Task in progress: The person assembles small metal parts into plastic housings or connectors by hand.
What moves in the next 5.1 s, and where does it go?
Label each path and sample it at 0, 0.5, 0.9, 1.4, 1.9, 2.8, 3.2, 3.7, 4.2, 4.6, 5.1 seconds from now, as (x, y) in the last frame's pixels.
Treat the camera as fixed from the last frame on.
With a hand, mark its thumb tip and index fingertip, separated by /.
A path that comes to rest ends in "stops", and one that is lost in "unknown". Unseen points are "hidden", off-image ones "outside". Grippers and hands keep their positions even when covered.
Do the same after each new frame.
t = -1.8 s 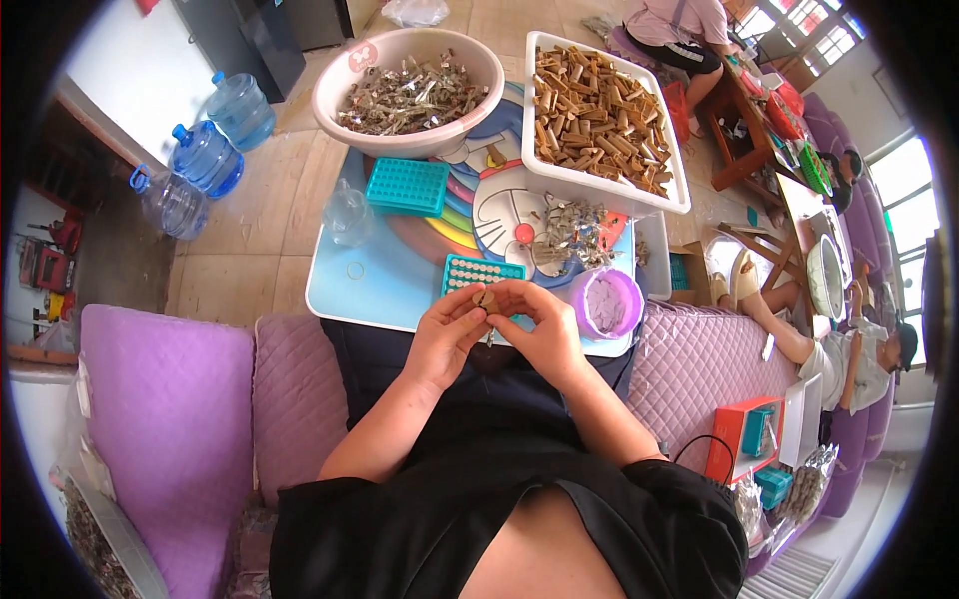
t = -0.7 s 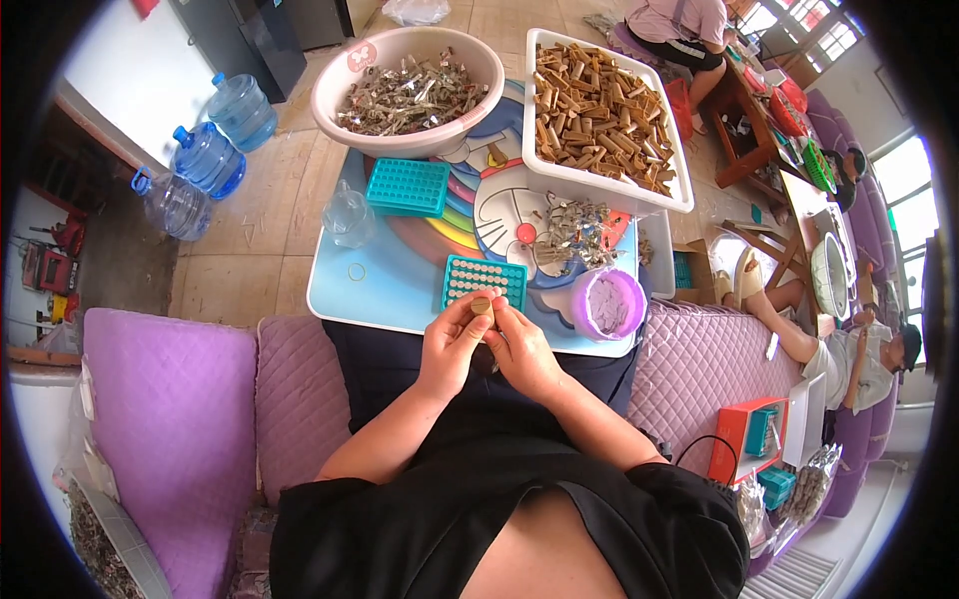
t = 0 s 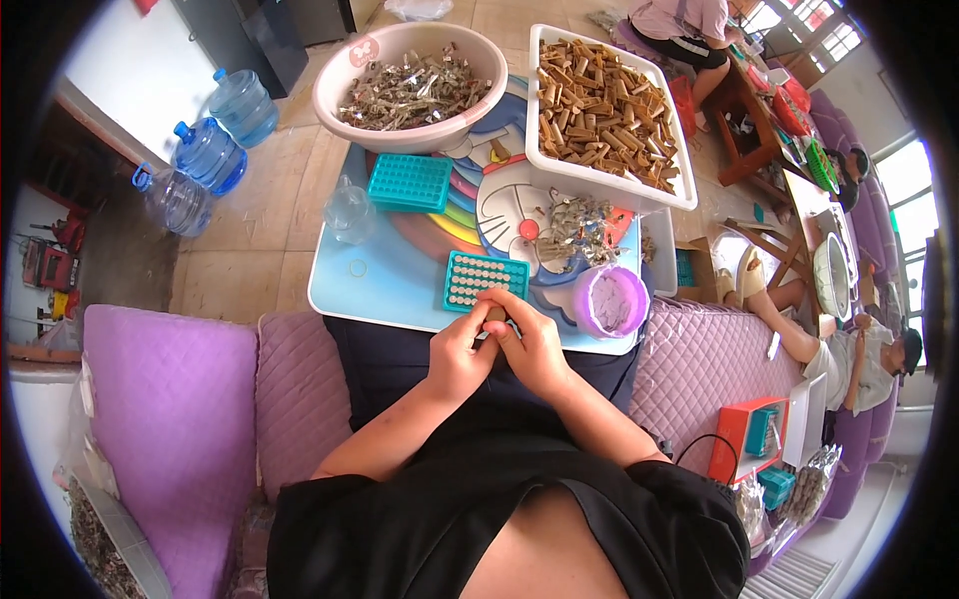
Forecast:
cork-shaped brown housing with wire lights: (485, 329) (490, 315) (512, 334) (511, 325) (474, 321) (501, 320) (495, 319) (497, 316) (494, 316) (681, 276) (679, 256)
left hand: (501, 329)/(492, 298) (485, 320)/(486, 297) (510, 348)/(512, 320) (513, 341)/(511, 325) (487, 329)/(492, 335) (502, 332)/(514, 312) (502, 335)/(493, 300) (504, 331)/(498, 301) (500, 330)/(502, 306) (506, 361)/(546, 347) (499, 344)/(519, 331)
right hand: (489, 327)/(487, 294) (509, 340)/(504, 311) (501, 345)/(500, 307) (509, 334)/(502, 307) (607, 308)/(609, 297) (521, 327)/(522, 307) (518, 334)/(514, 309) (521, 315)/(522, 304) (512, 315)/(516, 305) (697, 286)/(675, 272) (686, 262)/(691, 255)

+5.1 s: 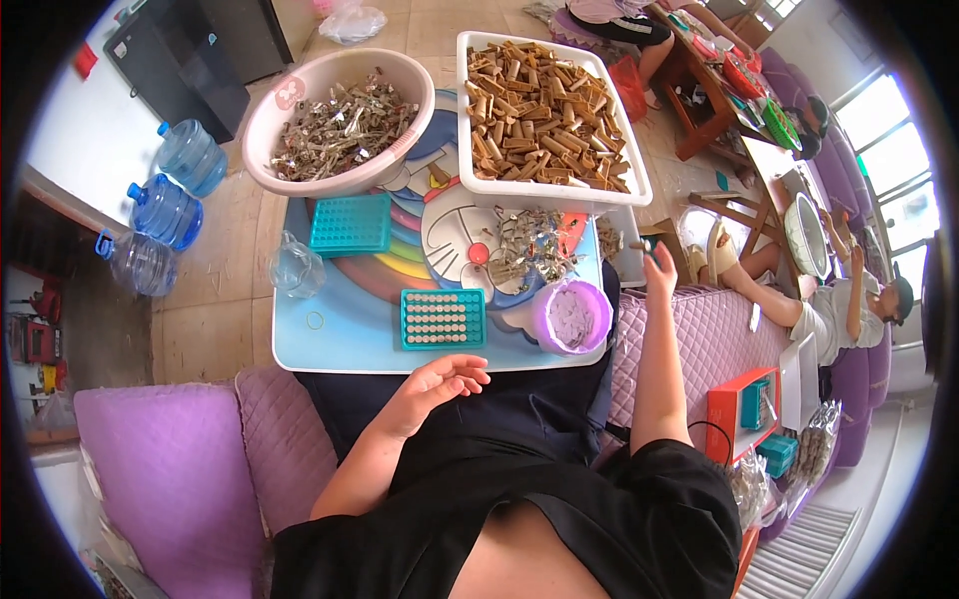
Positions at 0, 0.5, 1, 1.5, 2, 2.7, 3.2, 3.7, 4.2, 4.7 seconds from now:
brown plastic housing body: hidden hidden hidden hidden (440, 325) (405, 379) (410, 379) stops
silver LED wire bundle: hidden hidden hidden hidden hidden (500, 252) (528, 220) (544, 203) (549, 212) (539, 221)
left hand: (459, 382)/(479, 363) (458, 399)/(452, 394) (432, 382)/(438, 379) (438, 383)/(445, 378) (426, 346)/(428, 314) (388, 353)/(406, 342) unknown
right hand: (648, 251)/(652, 243) (568, 117)/(566, 109) (563, 126)/(562, 118) (530, 120)/(528, 104) (454, 334)/(452, 309) (496, 236)/(497, 230) (545, 194)/(546, 192) (574, 172)/(576, 170) (576, 179)/(575, 170) (556, 190)/(556, 187)

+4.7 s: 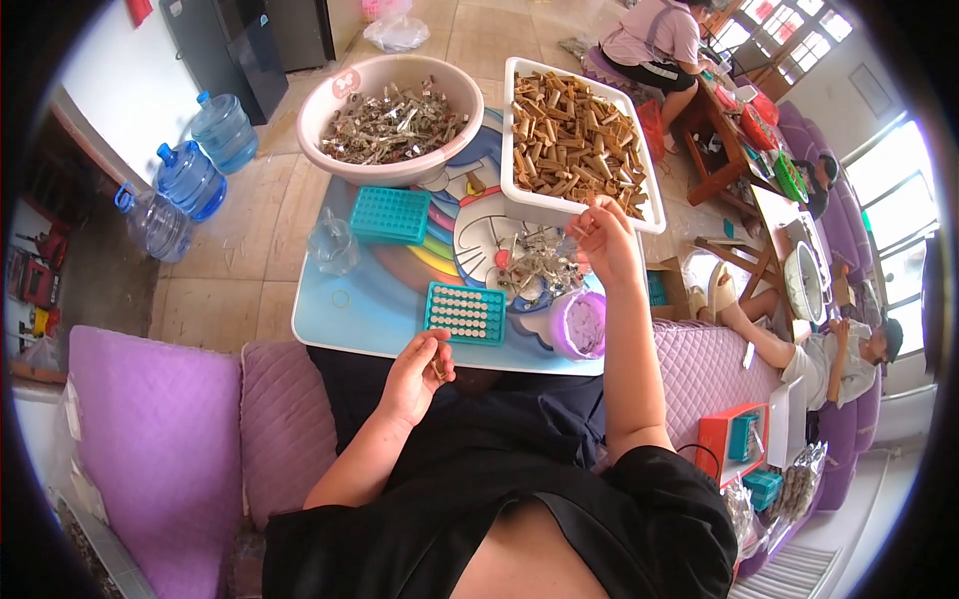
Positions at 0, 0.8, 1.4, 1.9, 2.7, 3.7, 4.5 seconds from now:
brown plastic housing body: (437, 364) (485, 326) (465, 332) (471, 340) (481, 324) (476, 330) (475, 335)
silver LED wire bundle: (571, 235) (521, 305) (508, 382) (514, 375) (506, 384) (500, 377) (495, 381)
left hand: (430, 340)/(445, 336) (514, 321)/(516, 317) (493, 329)/(496, 324) (501, 338)/(501, 333) (475, 331)/(479, 302) (469, 328)/(478, 309) (471, 342)/(466, 326)
right hand: (590, 210)/(590, 206) (564, 269)/(559, 262) (516, 322)/(513, 330) (518, 323)/(516, 327) (501, 336)/(501, 335) (494, 354)/(496, 309) (488, 351)/(488, 316)

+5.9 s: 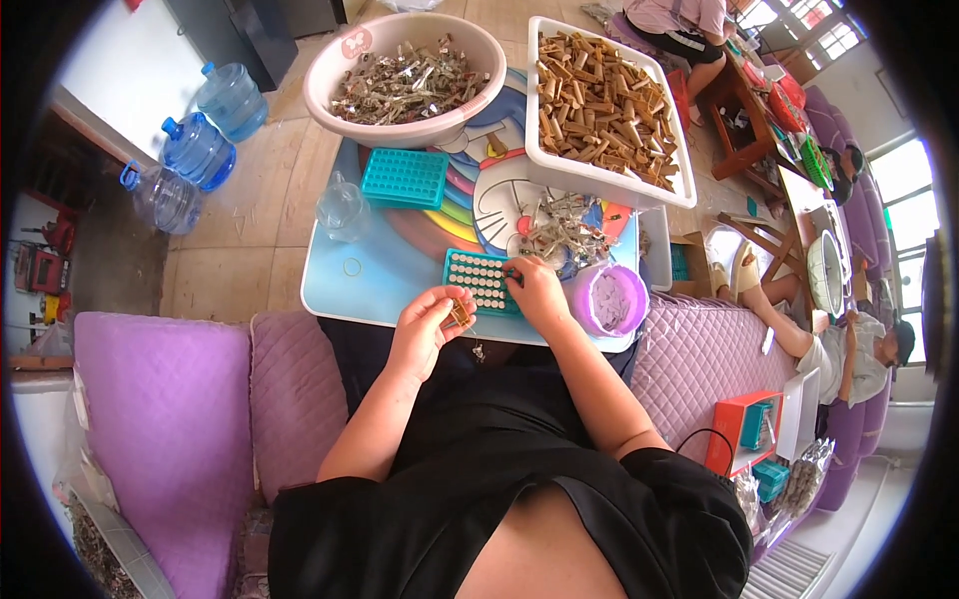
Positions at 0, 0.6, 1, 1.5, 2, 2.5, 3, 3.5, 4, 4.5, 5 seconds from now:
brown plastic housing body: (458, 311) (464, 313) (479, 312) (479, 319) (463, 318) (473, 318) (475, 306) (479, 305) (482, 308) (469, 307) (480, 314)
silver LED wire bundle: (478, 350) (479, 353) (485, 352) (485, 361) (470, 360) (475, 363) (473, 359) (484, 347) (486, 354) (483, 355) (497, 363)
left hand: (448, 300)/(459, 293) (454, 301)/(461, 287) (474, 308)/(480, 291) (474, 311)/(483, 295) (456, 306)/(469, 294) (468, 307)/(479, 295) (479, 312)/(481, 289) (483, 313)/(485, 286) (469, 310)/(479, 293) (456, 302)/(467, 285) (464, 307)/(477, 288)
right hand: (510, 280)/(508, 268) (512, 286)/(514, 278) (489, 310)/(491, 299) (491, 311)/(487, 300) (508, 298)/(509, 285) (504, 304)/(505, 294) (490, 311)/(490, 301) (493, 301)/(493, 284) (553, 134)/(554, 130) (549, 136)/(551, 131) (516, 316)/(515, 292)

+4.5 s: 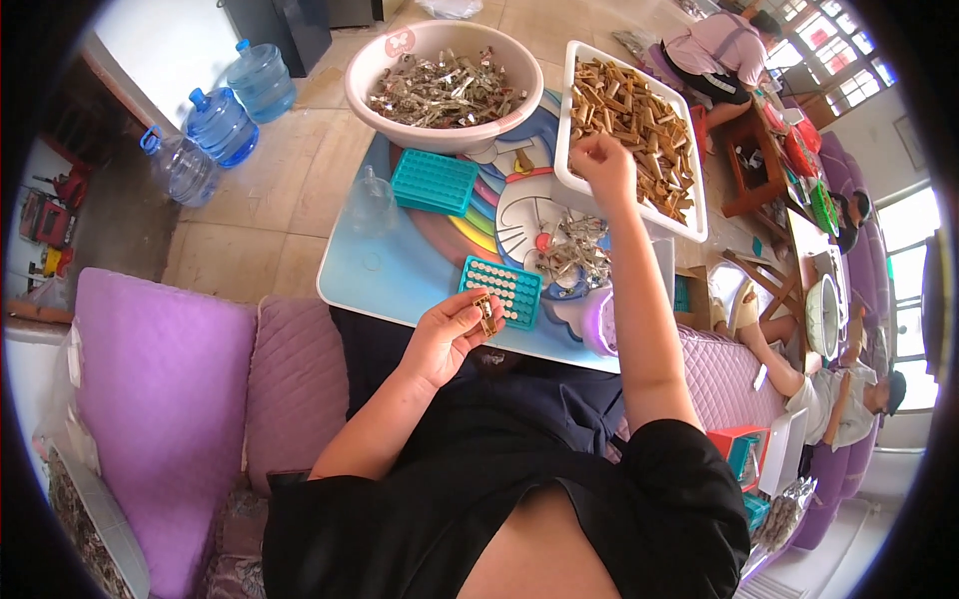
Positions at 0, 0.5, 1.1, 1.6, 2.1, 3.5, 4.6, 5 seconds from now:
brown plastic housing body: (485, 313) (496, 321) (507, 323) (509, 332) (505, 332) (526, 350) (518, 332) (521, 336)
silver LED wire bundle: (493, 361) (507, 370) hidden hidden hidden (557, 361) (498, 386) (498, 395)
brown plastic housing cover: hidden (520, 312) (514, 321) (509, 330) (505, 332) (526, 350) (518, 332) (521, 336)
left hand: (473, 307)/(485, 292) (482, 313)/(496, 295) (499, 336)/(501, 304) (515, 344)/(520, 314) (517, 349)/(521, 320) (522, 355)/(532, 337) (515, 335)/(537, 318) (524, 347)/(540, 327)
right hand: (576, 159)/(579, 155) (530, 326)/(532, 303) (516, 343)/(521, 325) (506, 351)/(511, 325) (515, 360)/(528, 319) (516, 351)/(520, 323) (594, 327)/(600, 321) (543, 347)/(554, 339)

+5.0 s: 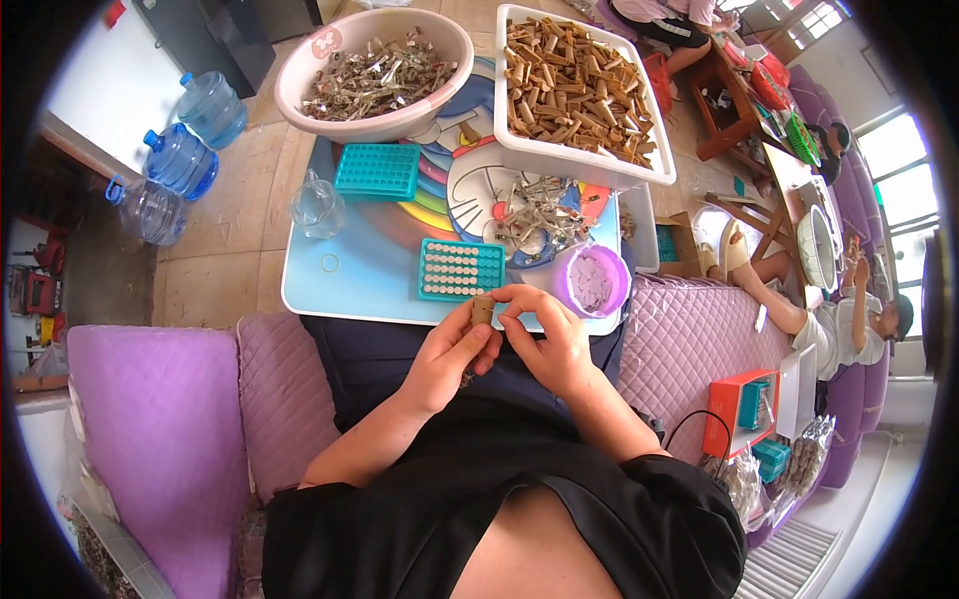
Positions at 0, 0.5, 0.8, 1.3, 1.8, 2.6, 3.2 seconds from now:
brown plastic housing body: (481, 311) (478, 315) (480, 314) (477, 311) (472, 311) (680, 249) hidden
brown plastic housing cover: (481, 311) (478, 315) (480, 314) (477, 311) (472, 311) (680, 249) hidden
left hand: (484, 323)/(502, 299) (488, 329)/(486, 292) (491, 330)/(490, 296) (486, 325)/(490, 296) (482, 325)/(488, 295) (506, 353)/(519, 350) (495, 410)/(519, 393)
right hand: (505, 320)/(513, 310) (506, 317)/(511, 308) (506, 316)/(509, 308) (501, 316)/(504, 305) (494, 313)/(494, 304) (692, 255)/(685, 252) (689, 179)/(688, 174)

